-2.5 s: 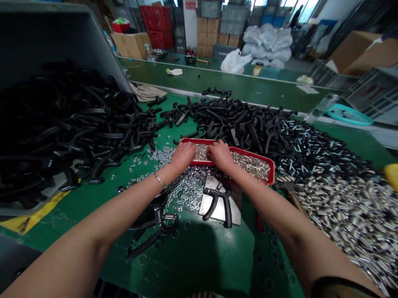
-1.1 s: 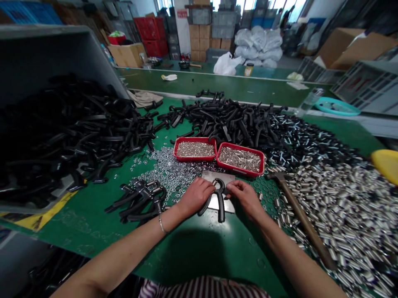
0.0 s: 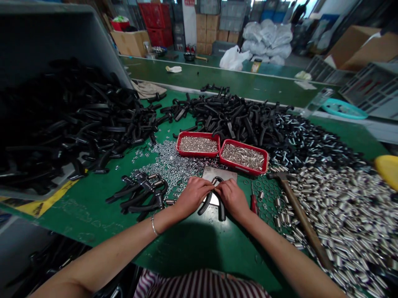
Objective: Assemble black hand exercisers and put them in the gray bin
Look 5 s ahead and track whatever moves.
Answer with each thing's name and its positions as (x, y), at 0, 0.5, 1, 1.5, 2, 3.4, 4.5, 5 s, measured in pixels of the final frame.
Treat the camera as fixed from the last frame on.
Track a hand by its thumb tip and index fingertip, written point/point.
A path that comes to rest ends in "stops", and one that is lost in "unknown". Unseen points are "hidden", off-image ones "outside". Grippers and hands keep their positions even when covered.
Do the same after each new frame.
black hand exerciser: (215, 196) (215, 198) (220, 187) stops
wooden-handled hammer: (302, 216) (302, 216) (302, 216) (305, 212) (308, 209) (259, 201) (250, 180) (251, 194)
left hand: (212, 192)/(216, 188) (211, 193)/(216, 188) (218, 188)/(219, 177) (207, 168)/(209, 162) (189, 142)/(190, 143) (221, 165)/(221, 168) (217, 183)/(217, 181) (215, 189)/(209, 186)
right hand: (216, 190)/(216, 191) (216, 192)/(216, 193) (220, 181)/(219, 183) (263, 188)/(265, 180) (291, 196)/(298, 201) (249, 185)/(247, 192) (238, 176)/(239, 181) (237, 188)/(240, 192)

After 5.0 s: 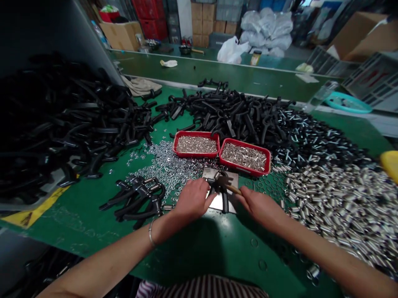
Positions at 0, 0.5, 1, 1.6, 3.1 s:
black hand exerciser: (218, 191) (217, 192) (157, 220) (136, 212) (110, 225)
wooden-handled hammer: (253, 201) (260, 203) (266, 219) (279, 249) hidden
bunch of black hand exercisers: (137, 199) (137, 199) (137, 199) (126, 200) (98, 210)
left hand: (215, 193)/(208, 191) (213, 196)/(208, 195) (147, 223)/(150, 215) (123, 210)/(124, 203) (101, 232)/(104, 210)
right hand: (238, 193)/(241, 197) (251, 200)/(252, 199) unknown

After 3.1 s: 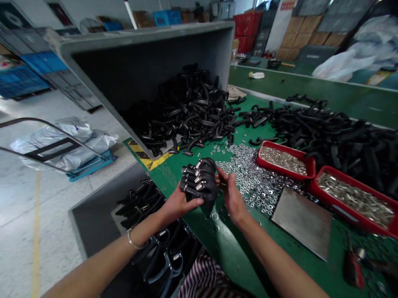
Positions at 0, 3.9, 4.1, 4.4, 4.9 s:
bunch of black hand exercisers: (200, 181) (142, 203) (140, 200) (132, 203) (132, 203)
left hand: (203, 199)/(200, 183) (157, 216)/(156, 216) (159, 215)/(158, 214) (161, 203)/(158, 208) (233, 176)/(225, 157)
right hand: (230, 173)/(214, 169) (220, 194)/(213, 184) (220, 193)/(213, 184) (224, 204)/(219, 191) (231, 204)/(222, 195)

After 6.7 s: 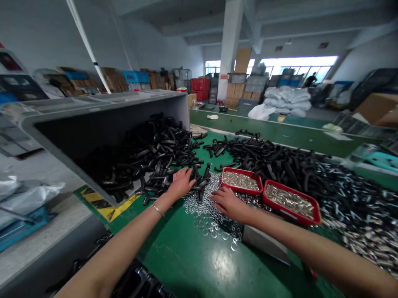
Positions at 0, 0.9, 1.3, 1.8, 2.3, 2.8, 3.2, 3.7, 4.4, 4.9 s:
steel coil spring: hidden hidden hidden hidden hidden hidden (359, 262) (315, 236) (289, 229) (289, 220)
small bunch of black plastic handles: hidden hidden (249, 150) (222, 158) hidden hidden hidden hidden hidden hidden
left hand: (194, 179)/(192, 168) (225, 154)/(223, 151) (216, 146)/(212, 144) (219, 163)/(219, 164) (192, 196)/(206, 195) (214, 218)/(222, 211) (226, 218)/(226, 213) (287, 229)/(280, 226) (285, 232)/(286, 231) (216, 198)/(205, 192)
right hand: (214, 201)/(208, 196) (300, 177)/(295, 176) (246, 146)/(250, 145) (221, 165)/(223, 166) (260, 206)/(253, 207) outside (362, 264)/(359, 265) (327, 239)/(319, 237) (292, 229)/(286, 228) (290, 221)/(286, 216)

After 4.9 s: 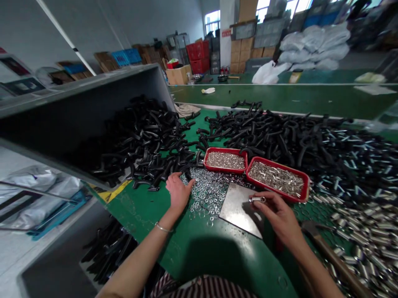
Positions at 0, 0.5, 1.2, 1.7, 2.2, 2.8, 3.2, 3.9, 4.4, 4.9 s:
steel coil spring: (257, 199) (262, 202) (249, 212) (210, 170) (237, 186) (238, 190) (243, 200) (230, 179) (231, 183) (236, 183)
black curved plastic handle: (182, 179) (213, 172) (240, 232) (215, 185) (241, 206) (239, 213) (239, 221) (235, 201) (234, 208) (233, 209)
adjusting screw with black knob: hidden hidden hidden hidden hidden hidden hidden (347, 184) (249, 202) (249, 203)
left hand: (193, 180)/(183, 174) (214, 176)/(213, 168) (253, 217)/(253, 223) (218, 168)/(219, 170) (244, 188)/(245, 192) (243, 192)/(243, 195) (248, 202)/(249, 203) (238, 179)/(240, 185) (239, 183)/(241, 189) (243, 189)/(245, 193)
right hand: (256, 201)/(256, 196) (263, 202)/(263, 199) (254, 207)/(252, 208) (207, 227)/(208, 229) (255, 200)/(252, 201) (245, 206)/(249, 207) (250, 208)/(247, 214) (337, 190)/(344, 190) (255, 211)/(252, 203) (252, 210)/(249, 200)

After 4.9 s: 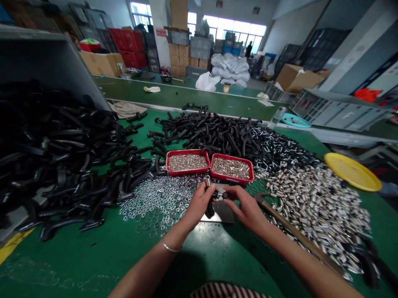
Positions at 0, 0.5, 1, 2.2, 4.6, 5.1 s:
wooden-handled hammer: (297, 233) (297, 233) (297, 233) (297, 233) hidden (291, 254)
steel coil spring: (208, 181) (207, 180) (209, 182) (212, 190) (221, 196) (221, 196)
black curved plastic handle: (210, 206) (214, 203) (214, 196) (216, 216) (204, 199) (204, 199)
adjusting screw with black knob: (223, 195) (219, 193) (220, 196) (216, 207) (214, 204) (214, 204)
left hand: (216, 184)/(216, 188) (214, 184)/(213, 188) (214, 185)/(215, 188) (217, 193)/(216, 196) unknown
right hand: (226, 201)/(222, 193) (220, 193)/(220, 196) (217, 199)/(216, 204) (221, 207)/(222, 208) unknown

